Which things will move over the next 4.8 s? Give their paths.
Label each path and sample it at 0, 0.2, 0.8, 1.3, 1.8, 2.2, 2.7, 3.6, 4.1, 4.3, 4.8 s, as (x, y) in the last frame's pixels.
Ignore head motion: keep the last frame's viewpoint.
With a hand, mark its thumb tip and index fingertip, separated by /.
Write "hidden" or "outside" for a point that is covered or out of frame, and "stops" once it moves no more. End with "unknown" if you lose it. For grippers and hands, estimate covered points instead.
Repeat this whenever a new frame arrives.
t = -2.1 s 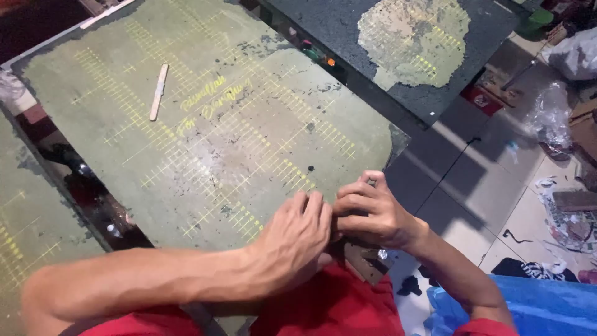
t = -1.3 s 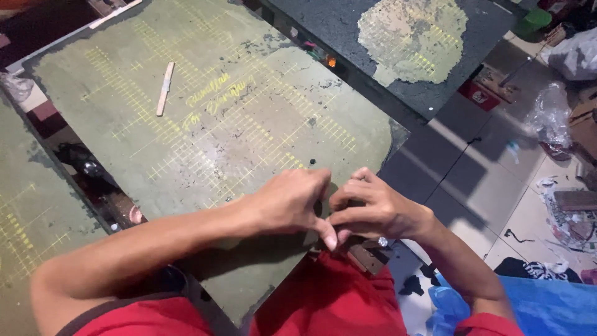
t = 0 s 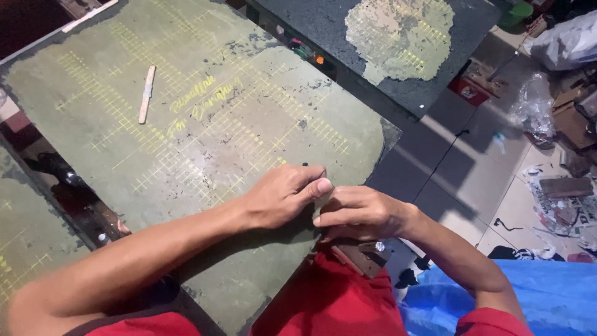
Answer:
left hand: (329, 180)/(311, 198) (327, 178)/(313, 196) (331, 185)/(313, 201) (330, 184)/(313, 200) (332, 184)/(312, 200) (333, 188)/(313, 201) (331, 188)/(312, 201) (338, 222)/(315, 215) (335, 262)/(317, 221) (334, 256)/(313, 219) (338, 253)/(313, 221)
right hand: (323, 235)/(317, 225) (321, 238)/(316, 232) (320, 237)/(312, 228) (322, 232)/(321, 225) (335, 233)/(325, 228) (335, 232)/(325, 227) (326, 226)/(327, 213) (339, 213)/(338, 197) (341, 208)/(343, 206) stops

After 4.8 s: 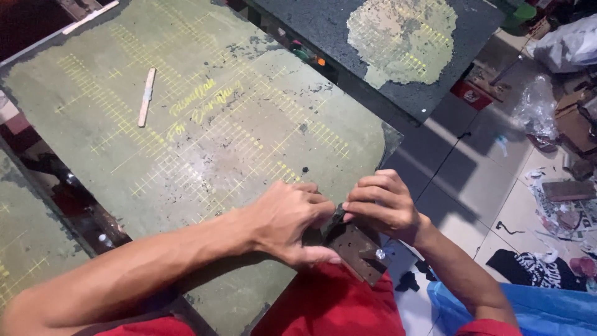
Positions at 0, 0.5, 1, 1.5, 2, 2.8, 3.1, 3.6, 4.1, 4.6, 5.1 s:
dark strip of dried adhesive: hidden hidden hidden hidden (349, 198) (364, 187) (364, 187) (367, 191) (386, 160) (390, 151) (387, 155)
left hand: (338, 261)/(314, 227) (335, 263)/(311, 227) (311, 283)/(298, 231) (314, 281)/(304, 229) (326, 225)/(314, 213) (355, 225)/(351, 179) (353, 229)/(350, 181) (355, 200)/(351, 198) (369, 180)/(371, 164) (373, 182)/(376, 154) (376, 160)/(373, 158)
right hand: (344, 215)/(345, 209) (351, 229)/(344, 203) (327, 243)/(334, 230) (320, 240)/(329, 233) (363, 201)/(357, 190) (362, 192)/(362, 186) (377, 186)/(360, 186) (368, 189)/(366, 190) (392, 162)/(384, 165) (391, 160)/(388, 144) (393, 160)/(393, 153)

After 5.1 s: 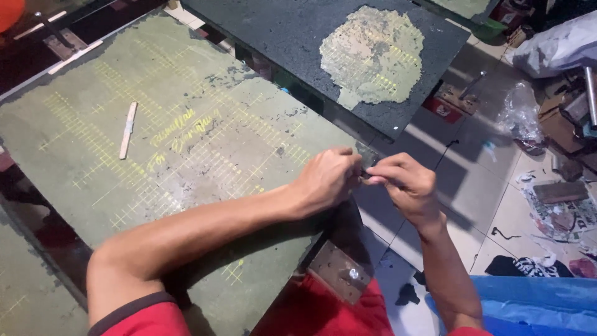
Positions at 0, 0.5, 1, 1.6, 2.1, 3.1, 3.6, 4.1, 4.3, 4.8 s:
dark strip of dried adhesive: (364, 173) (360, 176) (351, 173) stops
left hand: (355, 177)/(352, 175) (356, 172)/(352, 179) (316, 223)/(321, 207) (309, 254)/(302, 248) (315, 260)/(311, 223) (311, 257)/(306, 251) (310, 237)/(299, 240) (325, 261)/(329, 218) (317, 254)/(330, 225) (316, 252)/(331, 219)
right hand: (371, 177)/(370, 170) (361, 177)/(361, 168) (371, 183)/(373, 170) (324, 237)/(319, 223) (322, 234)/(317, 219) (324, 237)/(320, 225) (324, 240)/(327, 231) (333, 226)/(335, 218) (330, 225)/(335, 218) (336, 221)/(335, 211)

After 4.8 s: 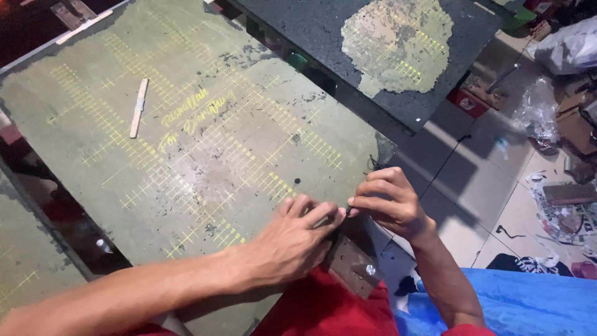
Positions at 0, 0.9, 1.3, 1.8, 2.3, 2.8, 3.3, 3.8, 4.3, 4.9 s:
left hand: (328, 242)/(345, 209) (334, 244)/(351, 206) (328, 242)/(340, 219) (330, 245)/(349, 209) (334, 252)/(330, 231) (344, 268)/(326, 235) (345, 272)/(327, 229) (345, 267)/(329, 221) (344, 266)/(329, 222) (342, 261)/(328, 220)
right hand: (350, 213)/(350, 202) (347, 212)/(353, 205) (350, 217)/(353, 201) (347, 213)/(347, 202) (353, 213)/(357, 196) (352, 210)/(353, 205) (348, 208)/(346, 203) (345, 219)/(345, 208) (354, 232)/(347, 206) (348, 214)/(346, 214)

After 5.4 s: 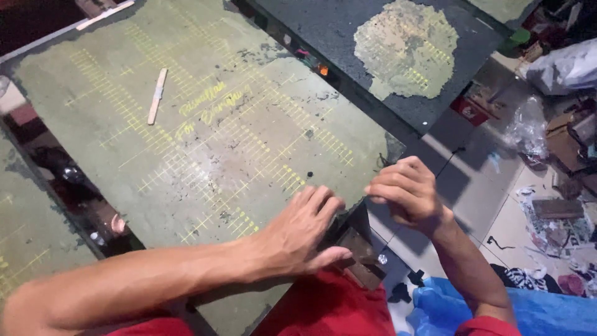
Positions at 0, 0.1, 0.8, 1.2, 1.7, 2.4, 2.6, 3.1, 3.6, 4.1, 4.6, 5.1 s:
left hand: (351, 249)/(343, 207) (349, 250)/(343, 208) (344, 246)/(341, 209) (342, 244)/(341, 208) (349, 252)/(339, 234) (348, 257)/(341, 240) (349, 255)/(340, 238) (342, 242)/(340, 220) (319, 209)/(335, 207) (308, 206)/(331, 200) (304, 204)/(332, 193) (306, 205)/(332, 192)
right hand: (371, 194)/(368, 192) (380, 178)/(376, 174) (388, 174)/(384, 161) (387, 180)/(385, 158) (371, 175)/(370, 165) (395, 161)/(398, 151) (393, 167)/(394, 161) (383, 172)/(384, 155) (354, 222)/(352, 210) (323, 253)/(327, 231) (323, 248)/(329, 235) (325, 265)/(317, 255)

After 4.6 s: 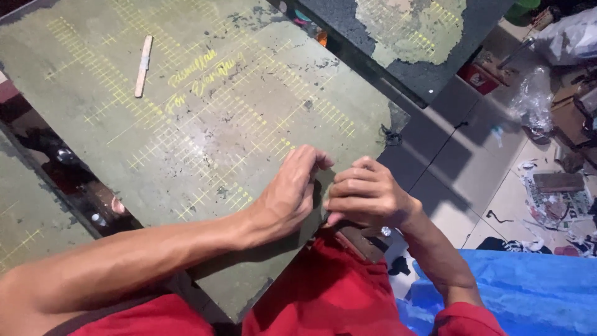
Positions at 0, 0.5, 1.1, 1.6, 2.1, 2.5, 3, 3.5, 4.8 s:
right hand: (324, 221)/(330, 208) (325, 237)/(317, 228) (324, 232)/(321, 222) (334, 234)/(319, 233) (322, 234)/(320, 226) (322, 235)/(319, 230) (326, 236)/(315, 223) (318, 232)/(318, 224) (348, 218)/(345, 206)

